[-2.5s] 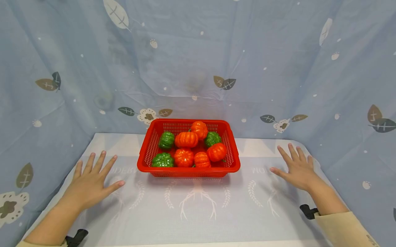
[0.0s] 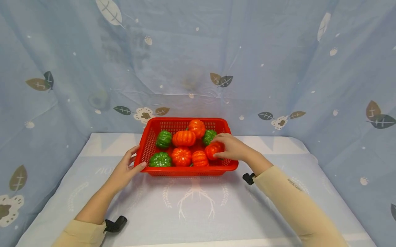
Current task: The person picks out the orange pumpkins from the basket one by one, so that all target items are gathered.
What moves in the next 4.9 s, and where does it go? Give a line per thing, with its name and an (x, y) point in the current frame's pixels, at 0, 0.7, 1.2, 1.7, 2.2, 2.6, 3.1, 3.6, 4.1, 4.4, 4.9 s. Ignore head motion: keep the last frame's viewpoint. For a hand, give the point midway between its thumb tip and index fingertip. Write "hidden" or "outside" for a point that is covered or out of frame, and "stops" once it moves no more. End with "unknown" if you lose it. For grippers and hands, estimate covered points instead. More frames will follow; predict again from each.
orange pumpkin: (214, 151) (214, 151) (214, 151) (214, 150) (215, 144) (230, 135) (248, 136) (249, 139) stops
right hand: (210, 151) (210, 153) (210, 152) (211, 150) (214, 146) (229, 136) (248, 136) stops

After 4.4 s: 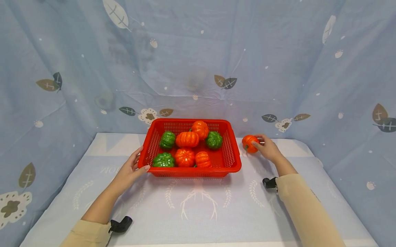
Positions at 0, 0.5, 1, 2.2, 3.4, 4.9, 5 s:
right hand: (253, 140) (253, 139) (253, 141) (256, 140) (257, 140) (246, 137) (242, 137)

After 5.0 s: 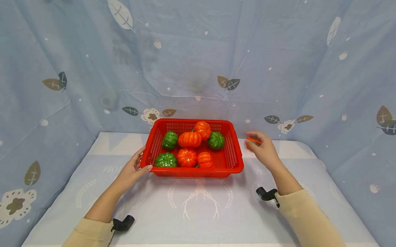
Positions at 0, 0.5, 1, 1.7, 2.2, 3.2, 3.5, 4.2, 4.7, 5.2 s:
orange pumpkin: (205, 161) (205, 161) (205, 161) (205, 160) (207, 160) (213, 156) (219, 153) (241, 143) (260, 141) (272, 139)
right hand: (244, 138) (222, 142) (207, 147) (200, 156) (203, 157) (210, 152) (218, 150) (243, 140) (262, 136) (274, 136)

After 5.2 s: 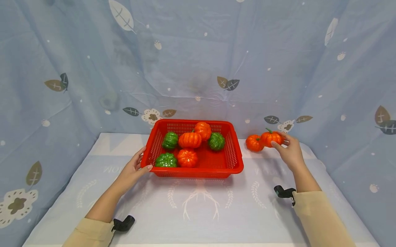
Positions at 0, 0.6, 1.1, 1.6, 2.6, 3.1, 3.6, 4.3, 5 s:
right hand: (273, 136) (278, 138) (278, 142) (280, 144) (275, 145) (276, 144) (274, 140) (249, 136) (211, 138)

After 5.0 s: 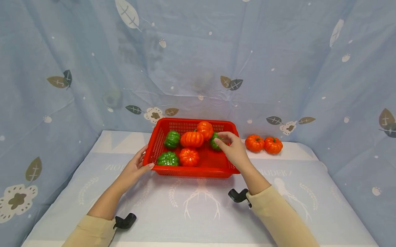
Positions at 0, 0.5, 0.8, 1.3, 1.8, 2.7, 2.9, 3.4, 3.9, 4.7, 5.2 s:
orange pumpkin: (192, 139) (192, 139) (192, 139) (192, 139) (191, 140) (208, 138) (217, 137) (243, 136) (271, 136) (293, 137) (296, 144)
right hand: (214, 137) (196, 135) (194, 134) (193, 134) (192, 136) (209, 135) (218, 134) (247, 135) (275, 136) (297, 136) (300, 143)

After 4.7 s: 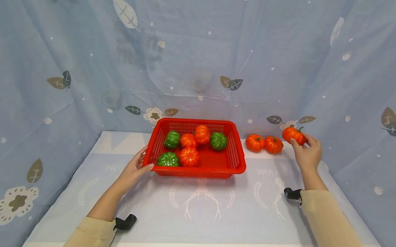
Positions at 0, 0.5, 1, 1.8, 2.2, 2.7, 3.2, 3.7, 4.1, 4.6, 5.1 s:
orange pumpkin: (294, 136) (296, 143) (293, 148) stops
right hand: (298, 135) (300, 142) (297, 147) (298, 148) (298, 148) (300, 145) (285, 139) (260, 136) (233, 137) (206, 142) (192, 145)

